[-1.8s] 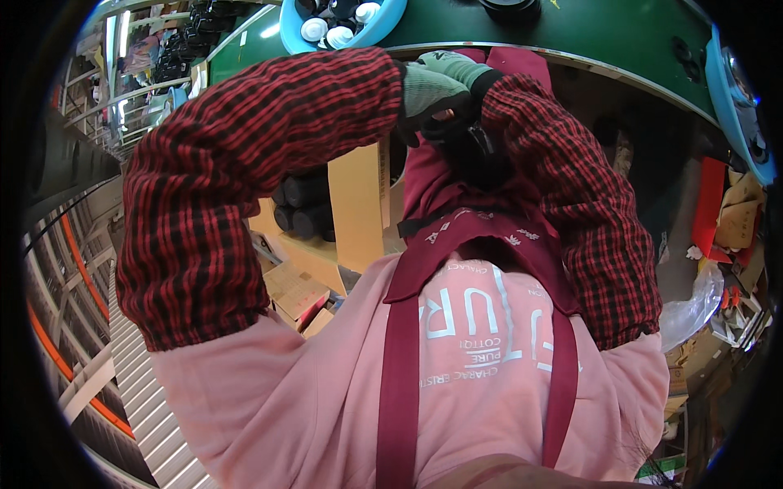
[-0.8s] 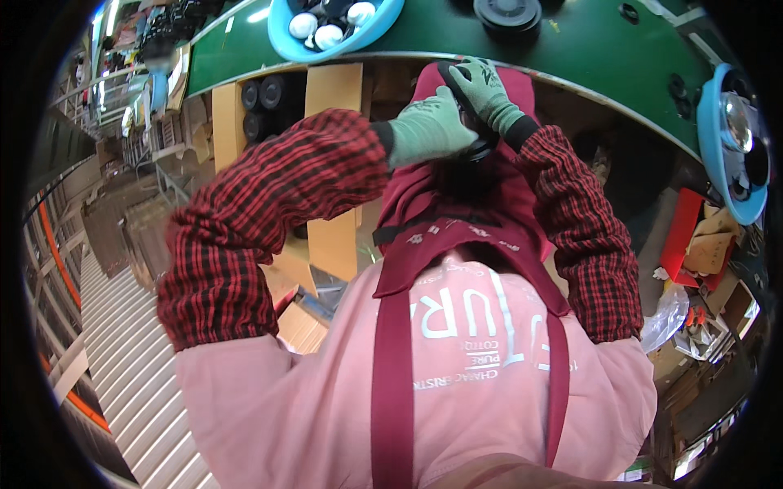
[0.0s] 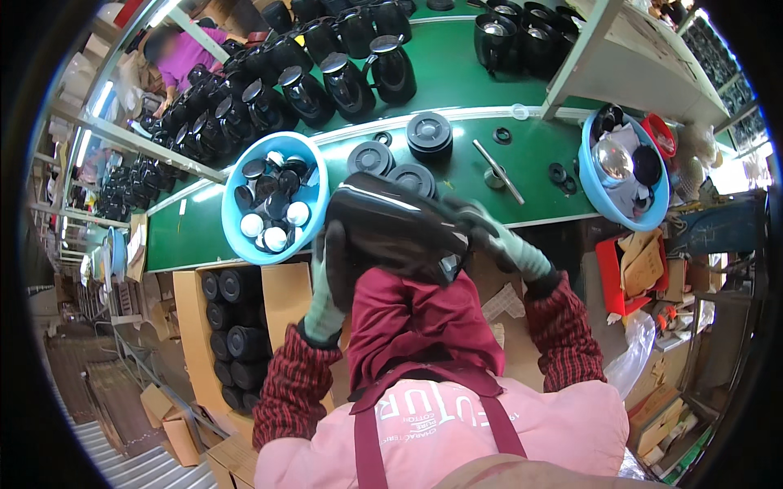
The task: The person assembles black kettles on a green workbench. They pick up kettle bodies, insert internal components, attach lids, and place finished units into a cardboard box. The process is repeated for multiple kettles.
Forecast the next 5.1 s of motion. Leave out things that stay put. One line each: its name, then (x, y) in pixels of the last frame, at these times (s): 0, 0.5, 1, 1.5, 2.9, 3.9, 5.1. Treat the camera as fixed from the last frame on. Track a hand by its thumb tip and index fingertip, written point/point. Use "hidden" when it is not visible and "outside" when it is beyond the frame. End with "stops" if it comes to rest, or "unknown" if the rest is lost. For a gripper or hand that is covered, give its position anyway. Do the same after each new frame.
glossy black kettle: (398, 227) (440, 63) (421, 68) (387, 120) (359, 208) (365, 203) (369, 202)
black kettle lid: hidden hidden hidden hidden (268, 190) (353, 192) (352, 189)
left hand: (355, 242)/(347, 219) (427, 243)/(440, 209) (361, 139)/(363, 108) (355, 149)/(350, 112) (289, 231)/(279, 196) (341, 234)/(352, 178) (365, 225)/(358, 170)
right hand: (463, 236)/(461, 198) (454, 87)/(463, 81) (453, 96)/(459, 86) (448, 167)/(446, 145) (399, 210)/(403, 204) (375, 201)/(378, 205) (381, 193)/(386, 199)

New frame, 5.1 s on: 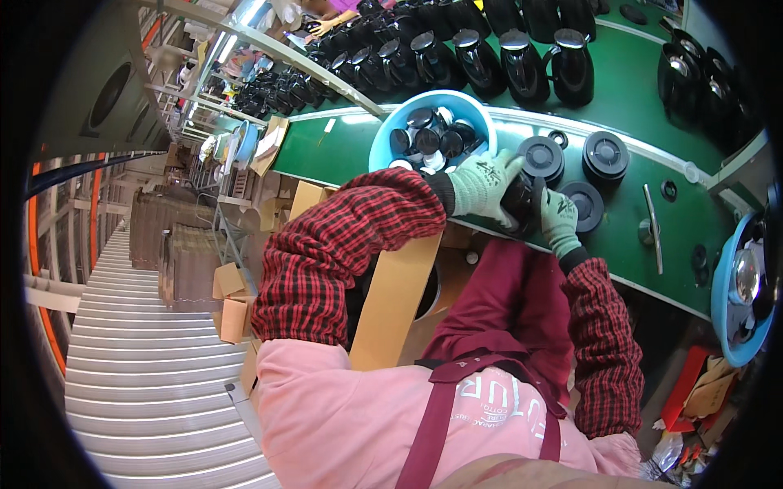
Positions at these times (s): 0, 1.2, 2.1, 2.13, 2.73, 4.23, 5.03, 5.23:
glossy black kettle: (521, 202) (611, 69) (597, 82) stops
glossy black kettle: (680, 81) (680, 81) (601, 239) (588, 259) (474, 316) (465, 323) (457, 339) (458, 347)
black kettle lid: (514, 191) (615, 43) (599, 48) stops
left hand: (507, 218)/(520, 162) (509, 255)/(527, 232) (530, 265)/(553, 256) (525, 278)/(548, 265) (441, 313)/(458, 300) (442, 318)/(444, 286) (435, 315)/(448, 292) (431, 329)/(444, 305)
right hand: (533, 191)/(535, 198) (610, 78)/(622, 85) (636, 292)/(648, 259) (624, 308)/(637, 275) (523, 322)/(524, 301) (532, 320)/(537, 288) (526, 350)/(534, 295) (536, 343)/(534, 295)

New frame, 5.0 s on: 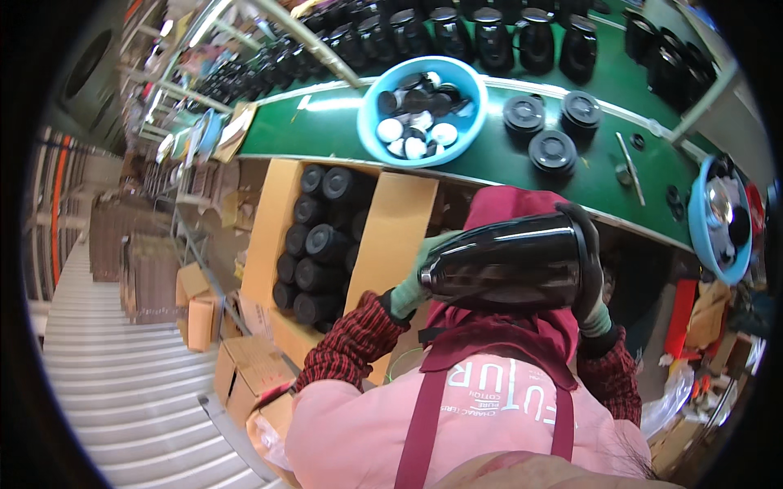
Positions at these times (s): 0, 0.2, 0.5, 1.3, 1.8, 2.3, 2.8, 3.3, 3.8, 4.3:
glossy black kettle: (504, 263) (507, 272) (505, 275) (510, 272) (506, 271) (522, 259) (549, 265) (541, 282) (526, 276) (526, 253)
round black base cap: (553, 150) (553, 150) (553, 150) (553, 150) (553, 150) (553, 150) (553, 150) (553, 150) (528, 254) (529, 235)
metal T-handle wrench: (628, 171) (628, 171) (628, 171) (628, 171) (628, 171) (628, 171) (628, 171) (628, 171) (628, 171) (562, 206)
left hand: (459, 258)/(468, 233) (465, 266)/(481, 232) (468, 271)/(471, 232) (453, 271)/(466, 231) (459, 264)/(476, 223) (485, 251)/(495, 214) (535, 310)/(550, 262) (525, 325)/(534, 291) (518, 291)/(520, 224) (514, 244)/(506, 191)
right hand: (578, 257)/(569, 210) (579, 255)/(557, 222) (550, 276)/(555, 224) (553, 260)/(547, 226) (532, 263)/(536, 221) (551, 254)/(545, 225) (527, 285)/(539, 244) (551, 277)/(554, 248) (551, 219)/(555, 199) (590, 222)/(586, 204)

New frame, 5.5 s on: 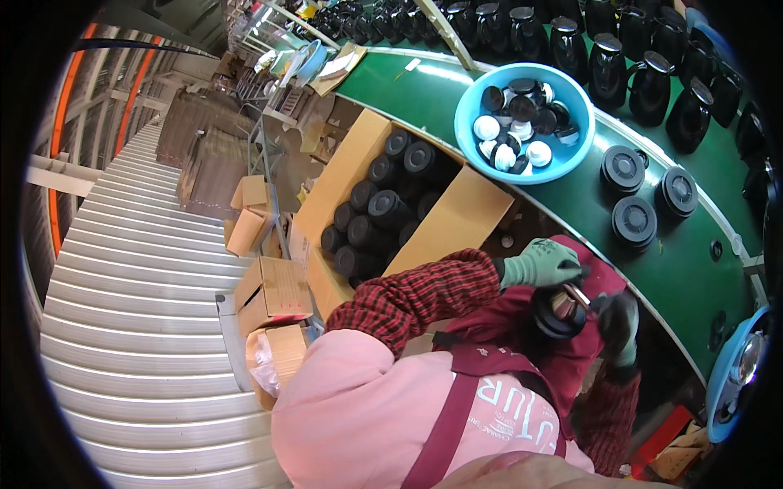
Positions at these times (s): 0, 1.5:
round black base cap: (559, 313) (542, 297)
metal T-handle wrench: (570, 298) (550, 281)
left hand: (579, 274)/(576, 274) (533, 277)/(557, 264)
right hand: (602, 312)/(590, 304) (565, 272)/(576, 278)

